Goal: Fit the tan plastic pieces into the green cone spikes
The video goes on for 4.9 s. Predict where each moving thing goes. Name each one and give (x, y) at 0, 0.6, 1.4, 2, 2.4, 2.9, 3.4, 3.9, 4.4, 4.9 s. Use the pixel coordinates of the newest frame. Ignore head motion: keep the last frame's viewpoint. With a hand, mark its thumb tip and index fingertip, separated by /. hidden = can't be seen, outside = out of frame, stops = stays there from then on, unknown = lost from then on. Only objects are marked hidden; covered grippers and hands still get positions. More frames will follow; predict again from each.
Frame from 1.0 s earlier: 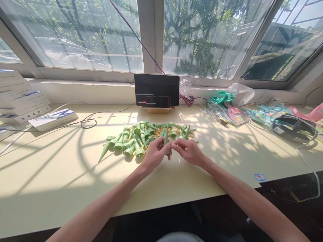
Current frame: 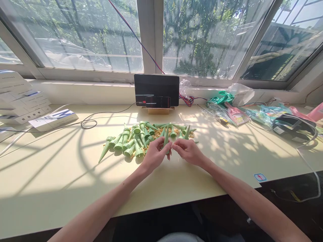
green cone spike with tan piece: (166, 140) (166, 140) (167, 140) (166, 139) (166, 140) (166, 140) (165, 139) (171, 150) (173, 154) (191, 136)
left hand: (175, 142)/(172, 146) (175, 142)/(172, 146) (173, 144)/(171, 146) (173, 142)/(171, 146) (174, 142)/(171, 145) (173, 142)/(171, 145) (173, 141)/(171, 144) (176, 151)/(174, 154) (170, 142)/(171, 145) (170, 143)/(170, 146)
right hand: (172, 146)/(175, 152) (172, 145)/(176, 151) (172, 144)/(176, 151) (172, 145)/(173, 150) (172, 147)/(172, 151) (172, 146)/(172, 151) (175, 142)/(173, 141) (178, 140)/(178, 144) (174, 145)/(177, 150) (197, 127)/(197, 132)

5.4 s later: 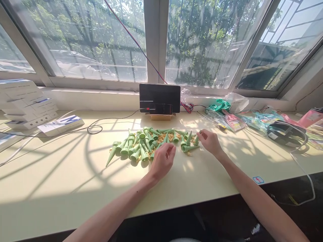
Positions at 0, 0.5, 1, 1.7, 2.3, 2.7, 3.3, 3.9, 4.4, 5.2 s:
green cone spike: (189, 149) (189, 149) (189, 149) (187, 148) (185, 149) (184, 148) (185, 148) (181, 144) (172, 139) (181, 144)
left hand: (175, 148)/(175, 152) (176, 148)/(176, 153) (175, 148)/(175, 153) (176, 148)/(175, 153) (176, 149)/(176, 154) (176, 149)/(176, 154) (178, 148)/(177, 154) (180, 148)/(179, 148) (173, 142)/(170, 142) (181, 152)/(178, 147)
right hand: (197, 133)/(200, 138) (193, 133)/(196, 137) (196, 138)/(196, 141) (185, 153)/(184, 147) (184, 154)/(183, 149) (182, 152)/(181, 147) (184, 154)/(183, 147) (181, 157)/(176, 150) (186, 151)/(180, 149) (185, 151)/(182, 150)

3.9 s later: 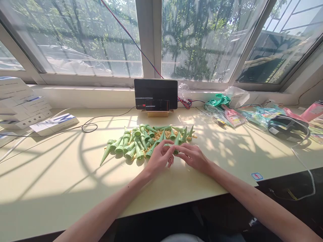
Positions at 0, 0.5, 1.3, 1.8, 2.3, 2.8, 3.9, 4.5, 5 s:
green cone spike: (177, 142) (167, 136) (176, 141) (174, 142) (162, 134) (164, 135) (160, 134) (163, 136) (163, 136)
left hand: (176, 146)/(175, 145) (169, 140)/(165, 139) (177, 150)/(174, 145) (175, 152)/(173, 145) (166, 145)/(163, 142) (167, 145)/(164, 142) (162, 139)/(159, 140) (163, 138)/(163, 136) (162, 138)/(166, 137)
right hand: (178, 155)/(172, 148) (183, 148)/(177, 146) (182, 149)/(179, 147) (174, 151)/(169, 153) (169, 146)/(166, 144) (173, 140)/(176, 136) (172, 138)/(172, 134) (167, 144)/(165, 141) (166, 142)/(167, 137)

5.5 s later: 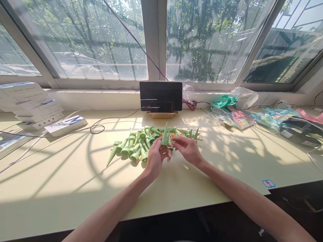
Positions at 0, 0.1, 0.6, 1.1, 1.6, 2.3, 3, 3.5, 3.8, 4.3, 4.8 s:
left hand: (163, 140)/(168, 139) (164, 140)/(168, 138) (175, 144)/(169, 140) (171, 140)/(170, 137) (172, 141)/(173, 139) (169, 139)/(172, 140) (169, 139)/(169, 138) (170, 140)/(169, 138) (172, 141)/(170, 137) (173, 142)/(171, 138) (174, 143)/(171, 138)
right hand: (172, 143)/(170, 141) (172, 143)/(171, 140) (176, 138)/(175, 138) (177, 138)/(176, 138) (176, 139)/(174, 140) (174, 141)/(175, 139) stops

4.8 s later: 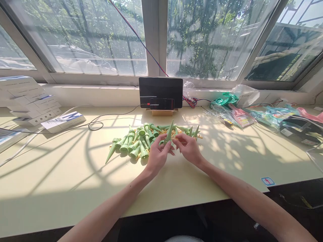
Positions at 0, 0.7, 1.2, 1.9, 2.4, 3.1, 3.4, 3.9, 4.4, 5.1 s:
left hand: (173, 141)/(170, 136) (173, 142)/(171, 136) (173, 142)/(171, 139) (173, 142)/(169, 136) (173, 143)/(170, 135) (173, 142)/(170, 138) (175, 143)/(172, 138) (177, 145)/(177, 145) (177, 147)/(175, 140) (177, 147)/(174, 140)
right hand: (173, 140)/(174, 142) (172, 140)/(176, 144) (172, 140)/(176, 144) (171, 141)/(176, 144) (172, 141)/(176, 145) (175, 136)/(177, 147) (176, 136)/(179, 147) (177, 136)/(180, 149) stops

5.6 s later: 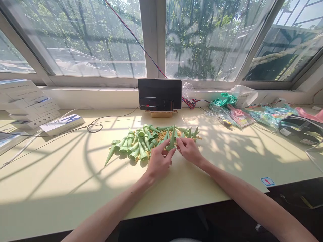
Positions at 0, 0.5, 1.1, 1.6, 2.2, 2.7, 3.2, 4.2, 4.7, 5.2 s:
left hand: (177, 148)/(174, 141) (177, 149)/(174, 140) (177, 149)/(174, 140) (177, 149)/(175, 142) (176, 148)/(175, 141) (177, 149)/(175, 140) (177, 149)/(176, 141) (176, 148)/(178, 149) (177, 148)/(179, 149) (177, 149)/(178, 143)

